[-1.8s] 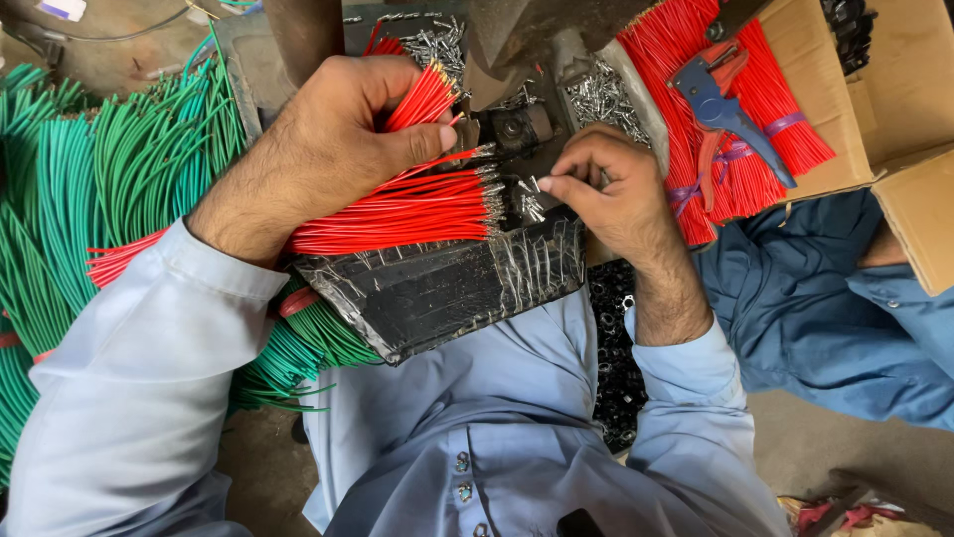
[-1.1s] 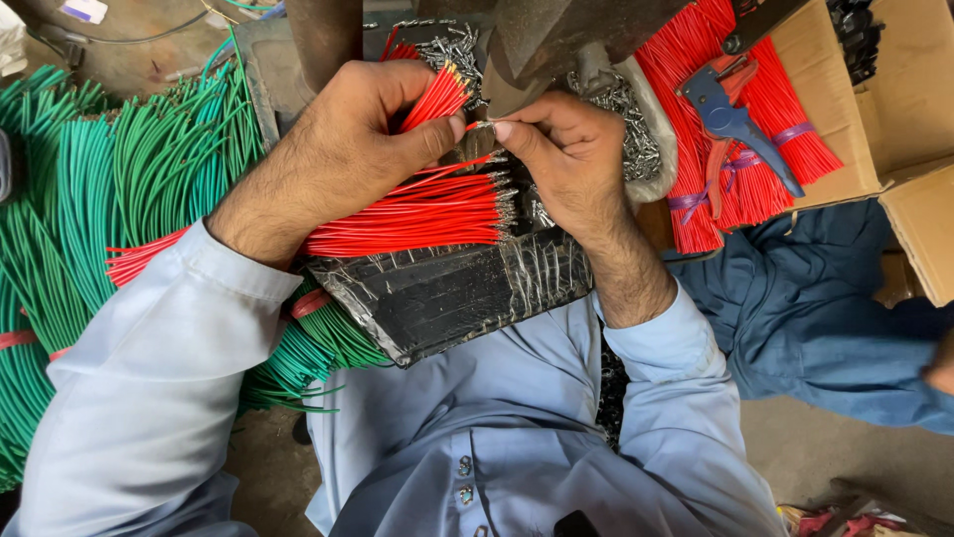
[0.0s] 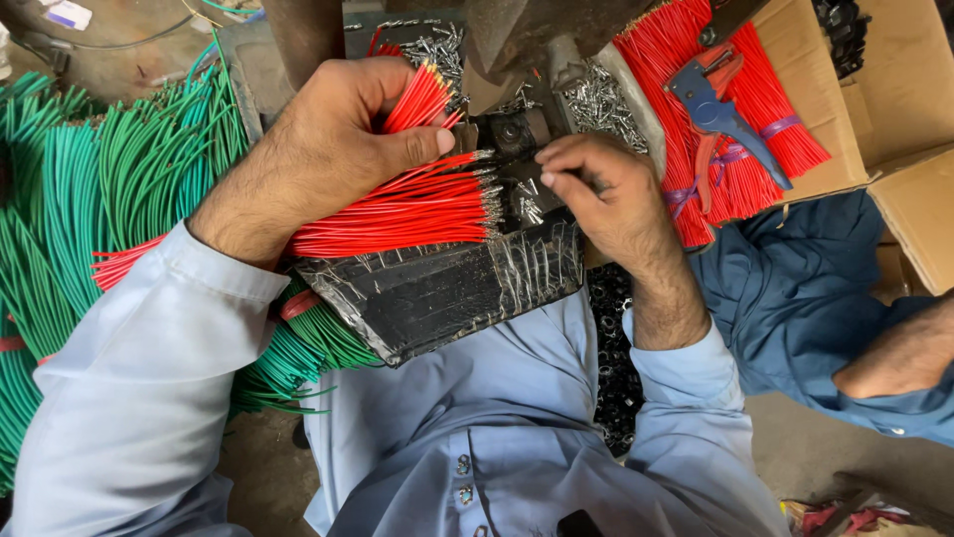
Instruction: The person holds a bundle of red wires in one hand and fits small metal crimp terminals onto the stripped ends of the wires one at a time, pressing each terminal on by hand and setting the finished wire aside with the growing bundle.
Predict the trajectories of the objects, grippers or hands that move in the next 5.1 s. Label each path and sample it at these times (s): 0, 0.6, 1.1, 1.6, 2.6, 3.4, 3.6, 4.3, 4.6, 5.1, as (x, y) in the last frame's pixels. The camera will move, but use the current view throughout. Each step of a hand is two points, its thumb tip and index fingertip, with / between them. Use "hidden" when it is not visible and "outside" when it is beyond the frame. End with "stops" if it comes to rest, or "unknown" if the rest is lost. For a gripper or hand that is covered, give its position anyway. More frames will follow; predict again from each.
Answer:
small metal crimp terminal: (541, 167) (488, 121) (469, 124) (465, 123) hidden hidden hidden hidden hidden hidden
small metal crimp terminal: hidden hidden hidden hidden (535, 166) (475, 123) hidden hidden hidden hidden
small metal crimp terminal: hidden hidden hidden hidden hidden hidden hidden (523, 189) (514, 128) (476, 122)
right hand: (550, 178)/(551, 169) (502, 126)/(500, 118) (486, 125)/(486, 120) (484, 126)/(484, 121) (544, 172)/(542, 159) (489, 125)/(487, 119) (489, 125)/(486, 117) (529, 188)/(529, 173) (529, 134)/(521, 124) (490, 124)/(492, 118)

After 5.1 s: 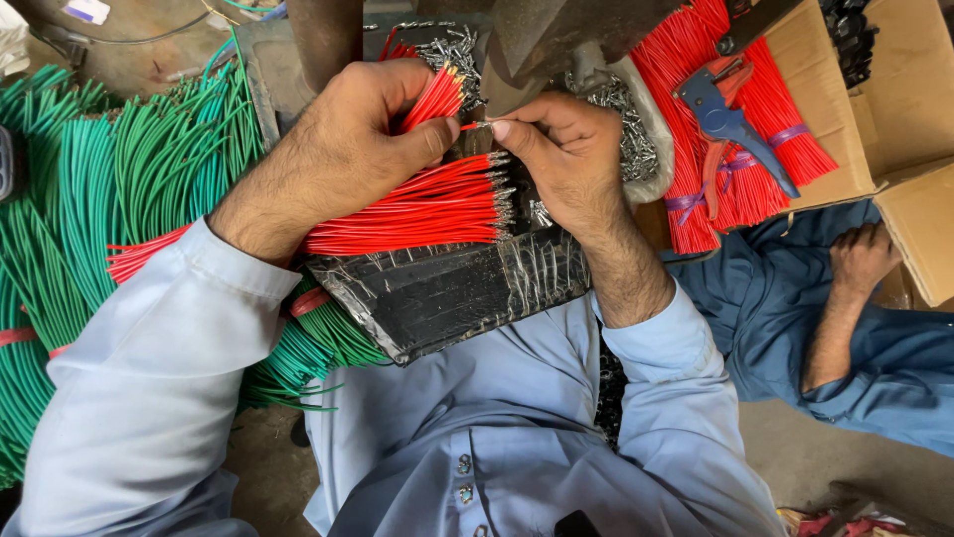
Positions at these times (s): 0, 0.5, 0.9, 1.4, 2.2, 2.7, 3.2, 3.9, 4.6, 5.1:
small metal crimp terminal: hidden hidden hidden (543, 159) (480, 126) (496, 162) hidden hidden hidden hidden
small metal crimp terminal: hidden hidden hidden hidden hidden hidden (537, 147) (479, 127) hidden hidden
small metal crimp terminal: hidden hidden hidden hidden hidden hidden hidden hidden (526, 204) (522, 128)
left hand: (453, 132)/(436, 133) (447, 127)/(438, 136) (458, 131)/(443, 140) (463, 139)/(442, 135) (456, 130)/(445, 137) (463, 164)/(450, 142) (459, 137)/(448, 135) (450, 133)/(441, 135) (462, 133)/(445, 140) (461, 137)/(443, 132)
right hand: (498, 126)/(501, 120) (501, 136)/(497, 125) (549, 213)/(542, 189) (549, 163)/(547, 150) (497, 127)/(496, 123) (531, 165)/(523, 154) (541, 149)/(539, 142) (498, 129)/(499, 127) (532, 216)/(533, 194) (534, 134)/(529, 119)

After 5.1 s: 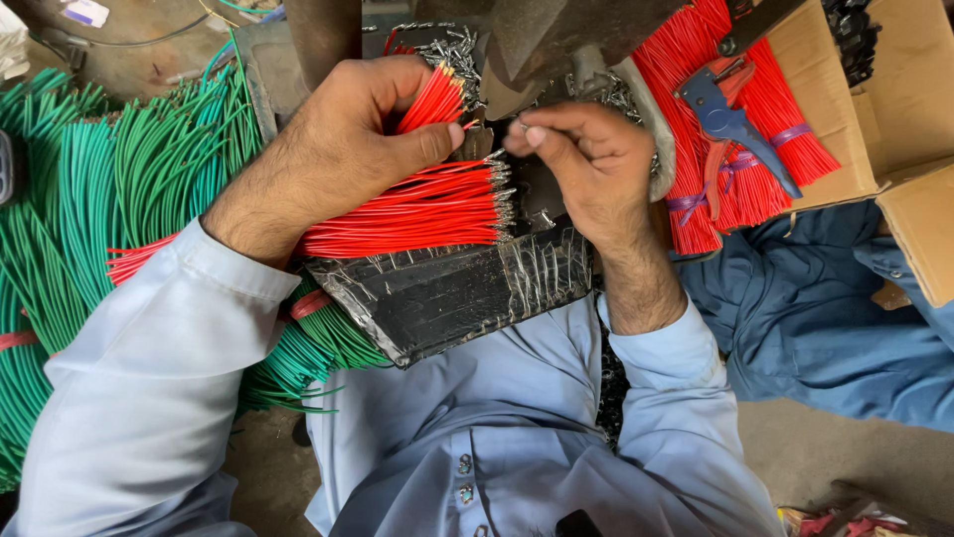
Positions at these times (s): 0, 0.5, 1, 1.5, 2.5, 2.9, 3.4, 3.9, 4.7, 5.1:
small metal crimp terminal: (523, 128) (485, 126) (475, 125) hidden hidden hidden hidden hidden hidden hidden
small metal crimp terminal: hidden hidden hidden hidden (483, 125) (478, 125) (495, 161) hidden hidden hidden
left hand: (462, 137)/(443, 132) (457, 132)/(440, 139) (450, 129)/(445, 133) (466, 140)/(453, 138) (458, 132)/(442, 135) (452, 130)/(438, 136) (458, 154)/(452, 143) (461, 143)/(447, 132) (452, 131)/(425, 138) (442, 130)/(432, 131)
right hand: (534, 134)/(530, 119) (501, 129)/(501, 124) (501, 141)/(496, 126) (540, 202)/(543, 190) (498, 127)/(499, 126) (494, 127)/(497, 128) (530, 159)/(522, 147) (547, 210)/(558, 203) (499, 129)/(499, 124) (495, 134)/(492, 126)

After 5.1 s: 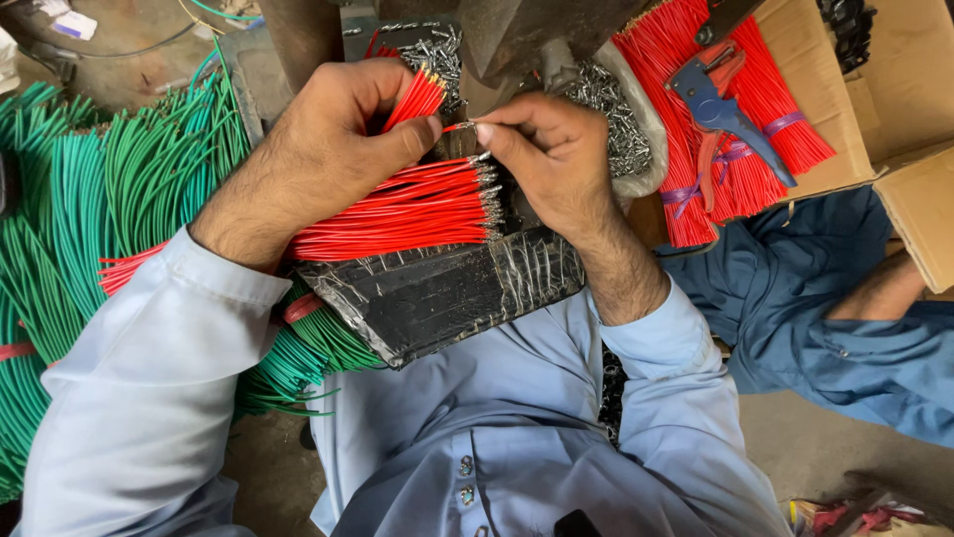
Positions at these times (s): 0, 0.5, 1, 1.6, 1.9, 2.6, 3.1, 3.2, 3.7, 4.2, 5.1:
bundle of red wires with stripped ends: (417, 101) (428, 112) (433, 113) (426, 101) (429, 101) (424, 101) (422, 103) (428, 112) (430, 107) (429, 102) (434, 123)
pinch of small metal crimp terminals: hidden (603, 142) (582, 168) (531, 206) stops
small metal crimp terminal: hidden hidden hidden hidden (492, 124) (478, 127) (473, 124) (484, 147) hidden hidden hidden
small metal crimp terminal: hidden hidden hidden hidden hidden hidden hidden hidden (544, 183) (491, 123) (492, 169)
left hand: (432, 131)/(423, 131) (450, 140)/(433, 142) (451, 141)/(433, 151) (449, 133)/(439, 136) (449, 129)/(436, 132) (443, 130)/(425, 139) (441, 132)/(426, 132) (450, 148)/(437, 142) (451, 139)/(442, 133) (446, 127)/(420, 136) (452, 162)/(440, 148)
right hand: (487, 132)/(484, 125) (601, 155)/(592, 126) (592, 155)/(587, 145) (565, 150)/(572, 148) (509, 136)/(505, 120) (494, 129)/(493, 118) (498, 135)/(493, 127) (517, 153)/(506, 139) (548, 193)/(558, 184) (507, 128)/(507, 117) (533, 166)/(524, 156)

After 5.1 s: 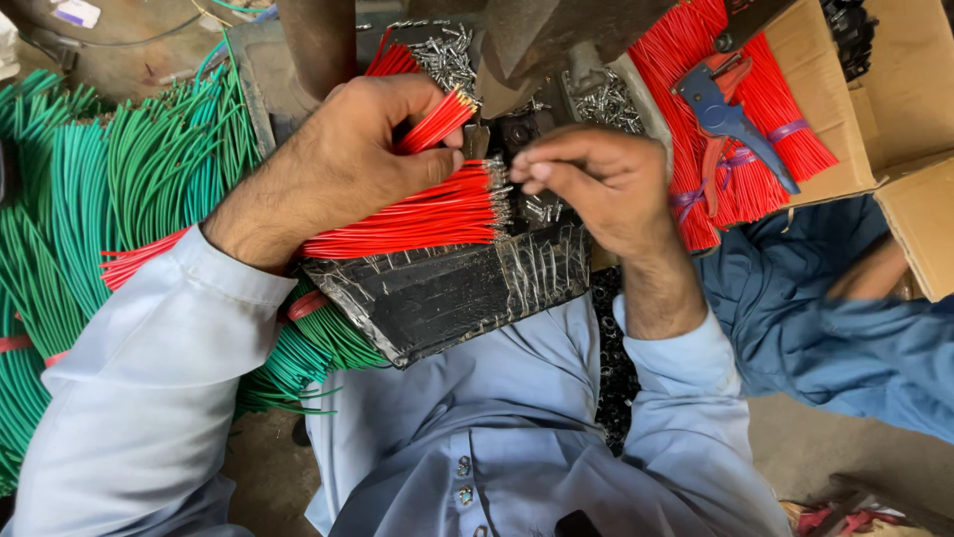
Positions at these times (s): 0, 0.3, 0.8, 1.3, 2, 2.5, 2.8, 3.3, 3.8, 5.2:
bundle of red wires with stripped ends: (440, 121) (438, 103) (437, 103) (431, 97) (430, 103) (435, 108) (430, 102) (438, 103) (431, 100) (441, 103)
small metal crimp terminal: hidden hidden (496, 124) (480, 121) (484, 144) hidden hidden hidden hidden hidden
small metal crimp terminal: hidden hidden hidden hidden hidden (546, 193) (544, 153) (482, 125) (471, 123) hidden
left hand: (457, 161)/(446, 146) (455, 132)/(441, 140) (449, 132)/(432, 140) (446, 124)/(434, 133) (442, 134)/(424, 137) (456, 134)/(433, 142) (458, 129)/(434, 137) (455, 129)/(435, 138) (449, 128)/(433, 139) (456, 128)/(428, 141)
right hand: (537, 166)/(528, 156) (554, 187)/(553, 175) (514, 132)/(516, 118) (496, 125)/(497, 120) (510, 149)/(504, 138) (553, 200)/(555, 183) (551, 156)/(548, 140) (499, 126)/(496, 116) (490, 126)/(490, 122) (511, 123)/(512, 119)

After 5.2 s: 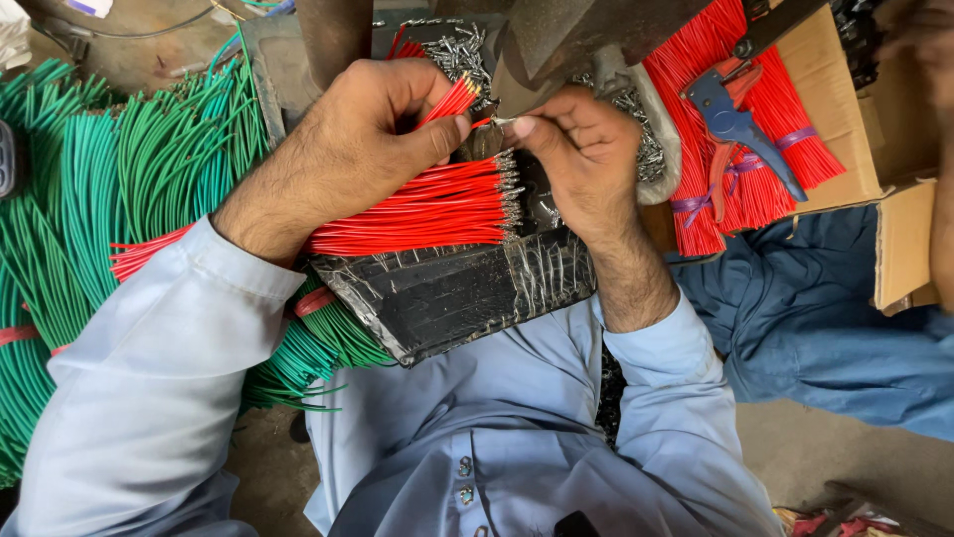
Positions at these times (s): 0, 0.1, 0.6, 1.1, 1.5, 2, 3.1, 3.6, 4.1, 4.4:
bundle of red wires with stripped ends: (450, 103) (450, 102) (440, 104) (445, 117) (443, 105) (452, 104) (444, 105) (454, 177) (449, 123) (437, 121)
small metal crimp terminal: hidden hidden hidden hidden (549, 166) (530, 122) (484, 125) hidden hidden hidden
left hand: (465, 128)/(436, 140) (463, 130)/(436, 140) (450, 130)/(419, 130) (462, 162)/(450, 140) (466, 140)/(453, 132) (468, 135)/(455, 138) (459, 131)/(436, 145) (459, 210)/(461, 176) (458, 152)/(443, 154) (460, 157)/(436, 145)
right hand: (519, 124)/(520, 121) (509, 126)/(510, 124) (501, 125)/(499, 119) (558, 190)/(554, 171) (560, 170)/(558, 160) (545, 129)/(547, 122) (507, 129)/(505, 128) (490, 199)/(496, 192) (561, 200)/(559, 185) (546, 217)/(554, 188)

